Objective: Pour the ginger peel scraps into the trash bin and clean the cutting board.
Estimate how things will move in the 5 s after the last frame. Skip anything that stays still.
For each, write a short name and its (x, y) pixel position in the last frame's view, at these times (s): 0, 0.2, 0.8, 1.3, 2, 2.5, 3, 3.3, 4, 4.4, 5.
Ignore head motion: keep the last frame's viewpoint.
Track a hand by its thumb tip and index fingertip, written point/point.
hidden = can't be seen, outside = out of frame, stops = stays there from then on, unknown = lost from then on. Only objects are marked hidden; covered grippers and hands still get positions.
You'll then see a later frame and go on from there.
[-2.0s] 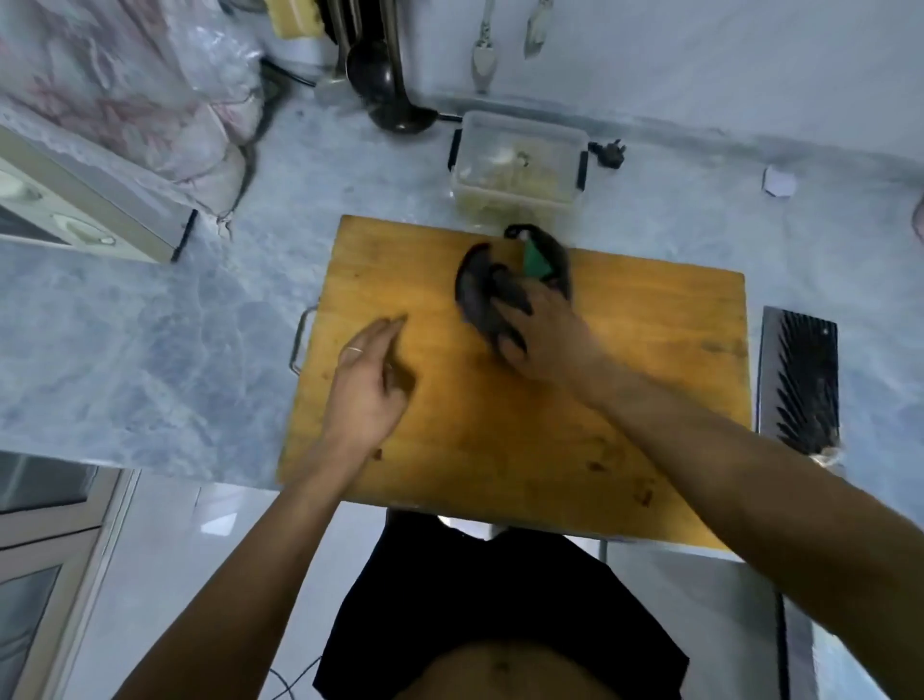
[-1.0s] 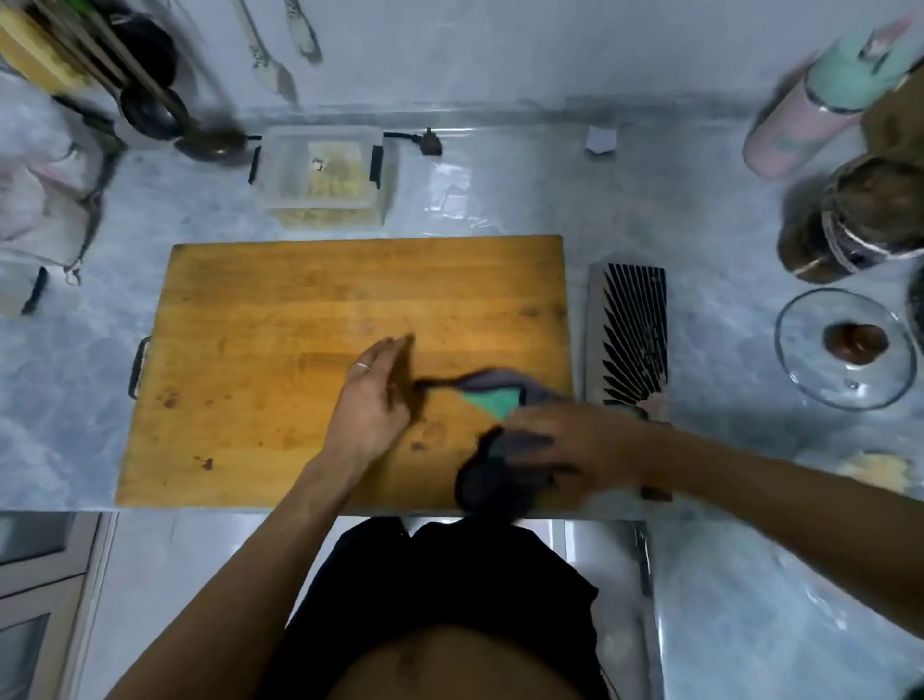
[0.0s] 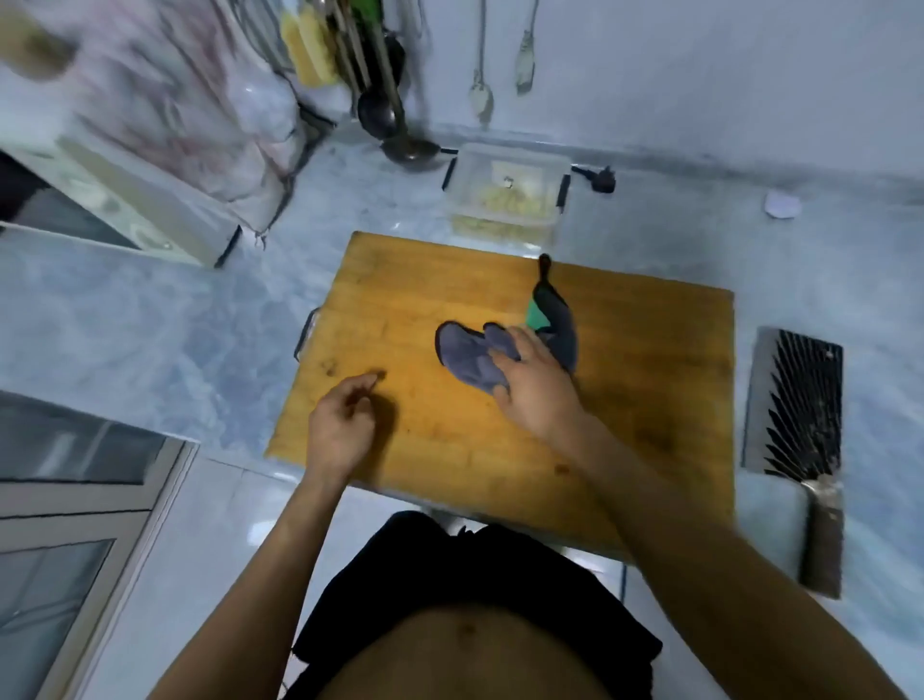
grey and green cleaning cloth: (508, 341) (392, 334) (223, 336) (247, 385) (294, 253) (378, 185) (384, 185) (423, 187) (602, 203) (564, 236) (586, 212)
clear lidded plastic container: (507, 196) (507, 196) (507, 196) (507, 196) (507, 196) (507, 196) (500, 196) (535, 181) (712, 168) (549, 174) (468, 192)
left hand: (366, 403)/(383, 382) (299, 401)/(310, 370) (211, 365)/(196, 323) (247, 405)/(254, 394) (297, 267)/(299, 253) (398, 206)/(404, 186) (391, 221)/(383, 186) (416, 222)/(423, 189) (580, 238)/(593, 199) (515, 149)/(508, 165) (445, 186)/(434, 200)
right hand: (501, 376)/(494, 339) (383, 365)/(388, 338) (250, 289)/(250, 314) (320, 300)/(315, 319) (379, 287)/(368, 297) (496, 229)/(484, 245) (541, 207)/(539, 226) (583, 207)/(583, 224) (773, 210)/(767, 239) (622, 181)/(616, 218) (543, 240)/(568, 208)

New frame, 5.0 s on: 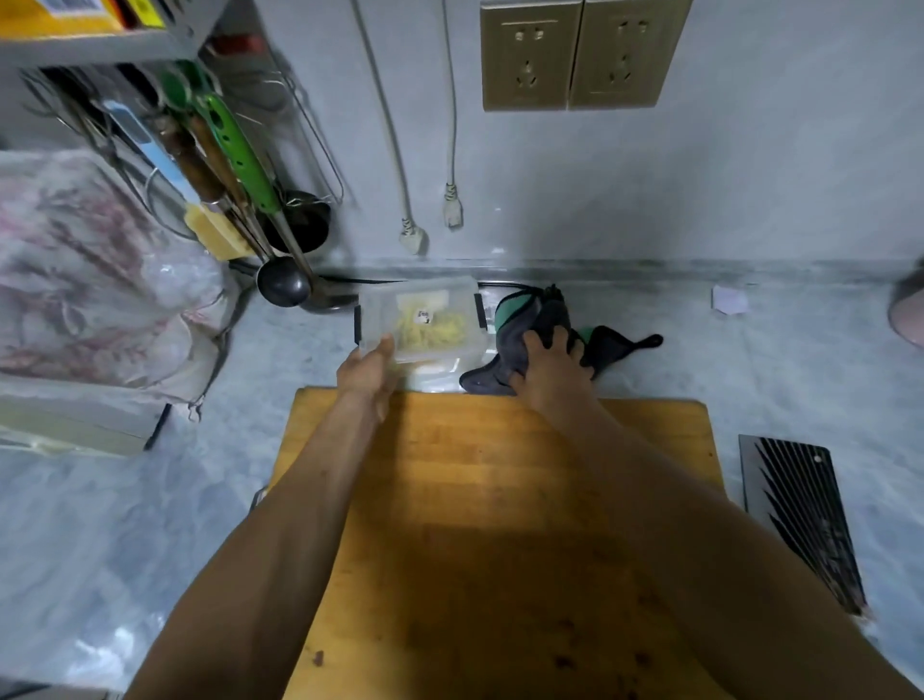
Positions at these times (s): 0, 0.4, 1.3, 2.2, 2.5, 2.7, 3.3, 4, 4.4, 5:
grey and green cleaning cloth: (546, 338) (615, 343) (747, 341) (794, 385) (775, 378) (809, 453) (845, 630) (738, 477) (663, 495) (595, 561)
clear lidded plastic container: (422, 325) (441, 326) stops
cleaver with black striped blade: (801, 512) (801, 512) (801, 512) (782, 525) (902, 587) outside outside (889, 564) (801, 516) (806, 520)
left hand: (394, 336)/(386, 346) (415, 354)/(389, 350) (591, 434)/(585, 394) (791, 435)/(783, 363) (755, 407)/(769, 365) (784, 477)/(807, 445) (818, 651)/(886, 651) (686, 492)/(741, 474) (632, 512)/(660, 470) (582, 562)/(588, 497)
right hand: (506, 374)/(526, 335) (591, 375)/(607, 335) (733, 368)/(726, 343) (829, 624)/(869, 556) outside outside outside outside (855, 631)/(854, 629) (639, 540)/(635, 487)

